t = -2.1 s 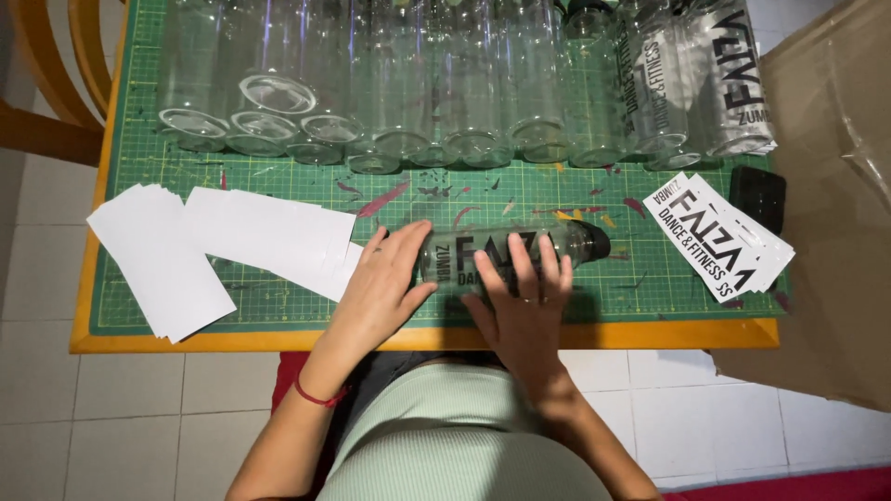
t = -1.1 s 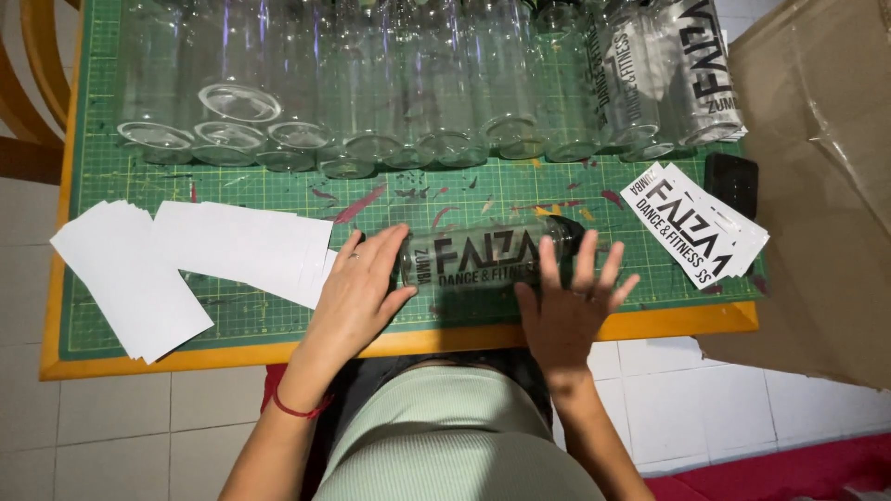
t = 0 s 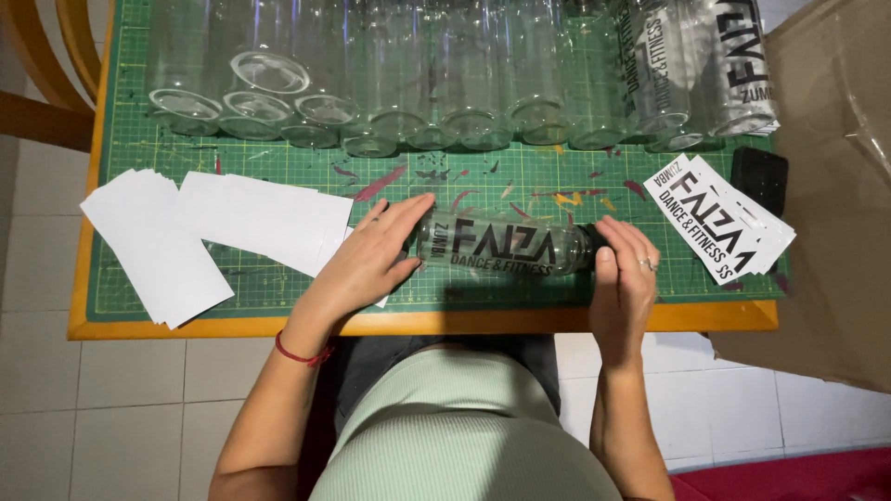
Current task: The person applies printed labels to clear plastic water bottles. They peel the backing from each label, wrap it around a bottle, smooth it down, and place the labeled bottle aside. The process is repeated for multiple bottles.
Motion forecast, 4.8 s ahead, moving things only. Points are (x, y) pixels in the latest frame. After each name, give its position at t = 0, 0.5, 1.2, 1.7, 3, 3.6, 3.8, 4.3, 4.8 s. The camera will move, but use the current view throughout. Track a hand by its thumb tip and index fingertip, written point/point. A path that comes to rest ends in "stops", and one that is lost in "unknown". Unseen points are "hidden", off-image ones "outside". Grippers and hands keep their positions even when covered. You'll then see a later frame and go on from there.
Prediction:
left hand: (416, 266)/(436, 198) (421, 273)/(434, 203) (423, 270)/(433, 205) (432, 276)/(433, 208) (470, 262)/(474, 210) (494, 272)/(502, 212) (477, 293)/(499, 213) (459, 282)/(502, 213) (464, 279)/(485, 213)
right hand: (606, 249)/(599, 225) (458, 282)/(464, 240) (536, 275)/(568, 228) (418, 284)/(439, 225) (514, 235)/(516, 212) (509, 272)/(515, 215) (511, 287)/(515, 217) (539, 282)/(539, 219) (524, 279)/(523, 219)

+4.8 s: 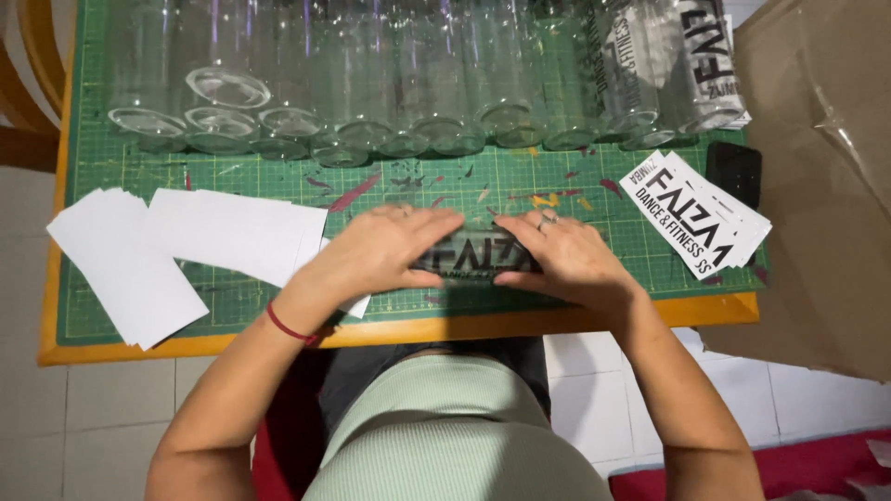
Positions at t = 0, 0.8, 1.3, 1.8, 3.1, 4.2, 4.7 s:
clear plastic bottle with black cap: (476, 253) (483, 253) (473, 276) (422, 247) (423, 236) (574, 91) (611, 53)
clear plastic bottle with black cap: (626, 64) (626, 64) (626, 64) (626, 64) (627, 46) (798, 142) (739, 183)
left hand: (442, 288)/(460, 219) (434, 286)/(469, 232) (412, 308)/(448, 240) (377, 329)/(370, 245) (383, 327)/(375, 243) (577, 190)/(534, 131) (650, 105)/(574, 93)
right hand: (504, 284)/(500, 223) (507, 292)/(500, 225) (516, 304)/(504, 237) (599, 174)/(574, 126) (555, 145)/(583, 99) (693, 263)/(815, 266) (667, 280)/(768, 278)

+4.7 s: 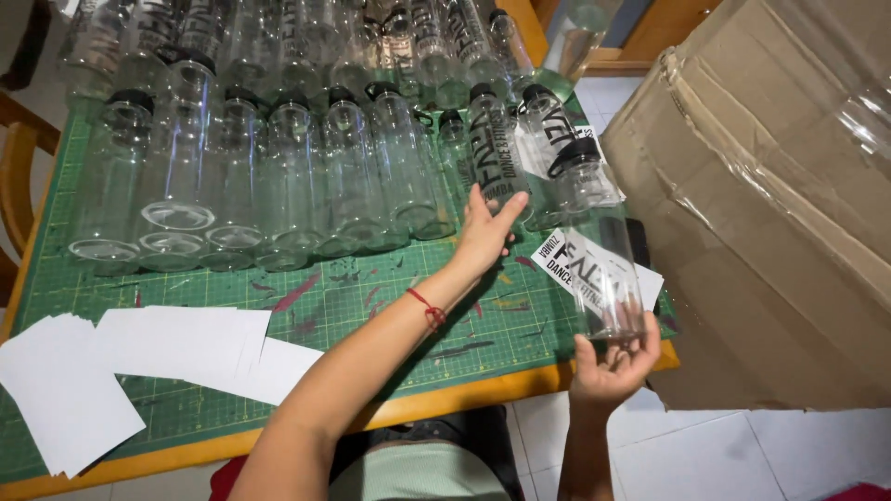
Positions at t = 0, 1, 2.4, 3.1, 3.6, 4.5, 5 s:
clear plastic bottle with black cap: (596, 244) (584, 238) (400, 309) (389, 309) stops
printed FAIZA label: (585, 274) (585, 274) (575, 274) (425, 300) (445, 288) (451, 300) (456, 302)
left hand: (526, 194)/(476, 190) (499, 250)/(492, 219) (357, 342)/(348, 287) (373, 340)/(399, 305) (406, 302)/(429, 286) (441, 341)/(458, 302) (445, 344)/(460, 304)
right hand: (573, 331)/(651, 318) (564, 335)/(636, 318) (616, 270)/(612, 264) (452, 332)/(445, 318) (426, 325)/(424, 311) (443, 319)/(447, 316) (447, 319)/(451, 319)

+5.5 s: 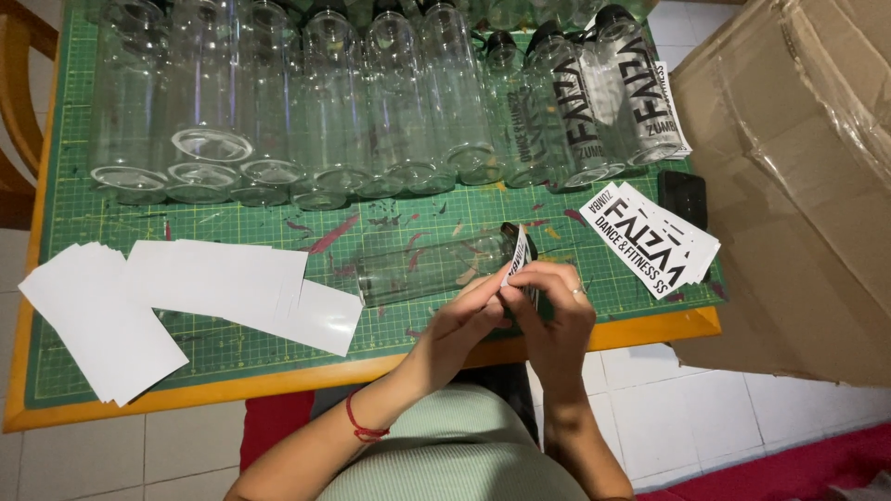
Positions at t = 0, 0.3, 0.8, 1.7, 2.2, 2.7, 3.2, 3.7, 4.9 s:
printed FAIZA label: (519, 269) (517, 267) (517, 268) (517, 273) (518, 273) (512, 279) (510, 289) (505, 292) (503, 299)

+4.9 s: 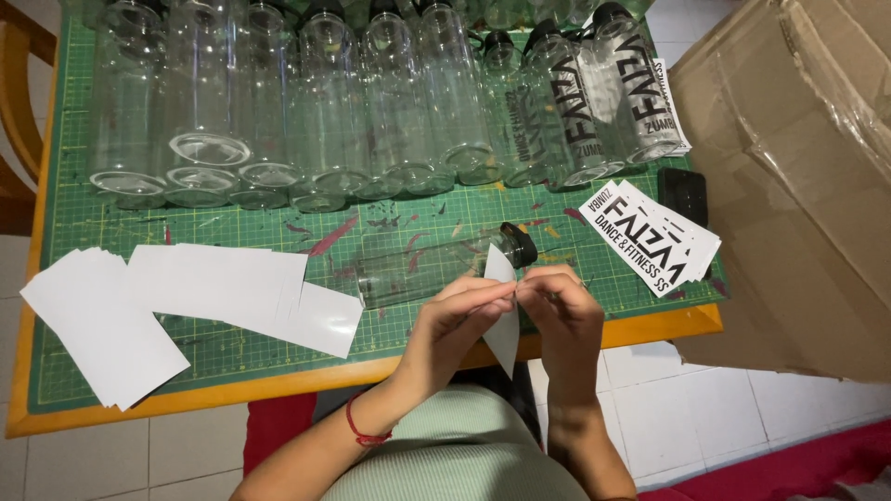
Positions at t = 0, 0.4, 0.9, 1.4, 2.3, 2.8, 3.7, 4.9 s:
printed FAIZA label: (504, 299) (503, 300) (500, 301) (533, 293) (557, 284) (448, 304) (414, 378) (446, 289)
white label backing sheet: (501, 303) (500, 306) (499, 303) (485, 296) (192, 294) (202, 290) stops
left hand: (499, 306)/(512, 280) (501, 308)/(514, 284) (498, 306)/(501, 303) (440, 315)/(444, 316) (140, 289)/(125, 279) (442, 319)/(459, 289) (389, 376)/(412, 367) (378, 284)/(378, 283)
right hand: (520, 287)/(520, 293) (519, 287)/(521, 294) (505, 301)/(506, 305) (558, 268)/(541, 274) (604, 286)/(595, 282) (473, 392)/(456, 359) (490, 327)/(467, 305) (509, 278)/(513, 285)

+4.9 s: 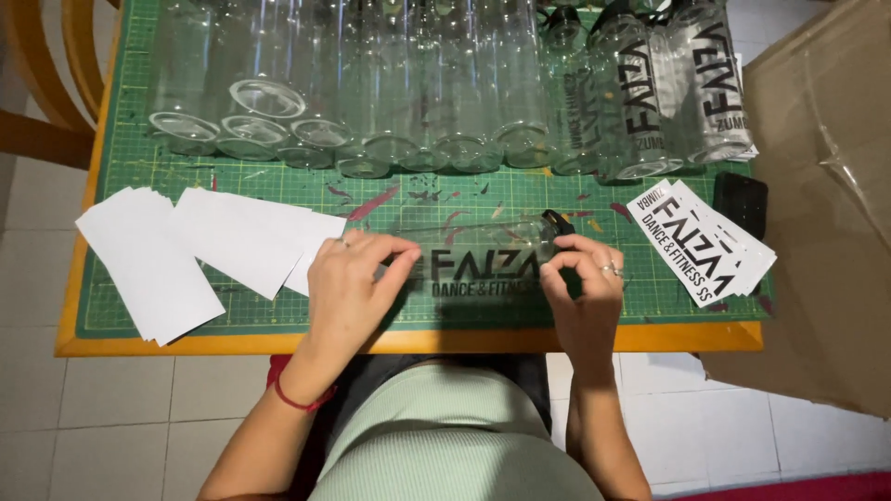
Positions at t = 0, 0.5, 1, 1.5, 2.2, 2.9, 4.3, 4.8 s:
left hand: (413, 256)/(413, 255) (415, 240)/(407, 248) (414, 239)/(407, 246) (413, 237)/(406, 244) (414, 239)/(405, 244) (414, 240)/(404, 243) (418, 255)/(408, 240) (400, 260)/(410, 227)
right hand: (546, 266)/(550, 275) (538, 255)/(544, 265) (536, 249)/(542, 261) (536, 250)/(543, 260) (537, 249)/(542, 260) (536, 249)/(542, 261) (533, 248)/(546, 254) (534, 246)/(545, 252)

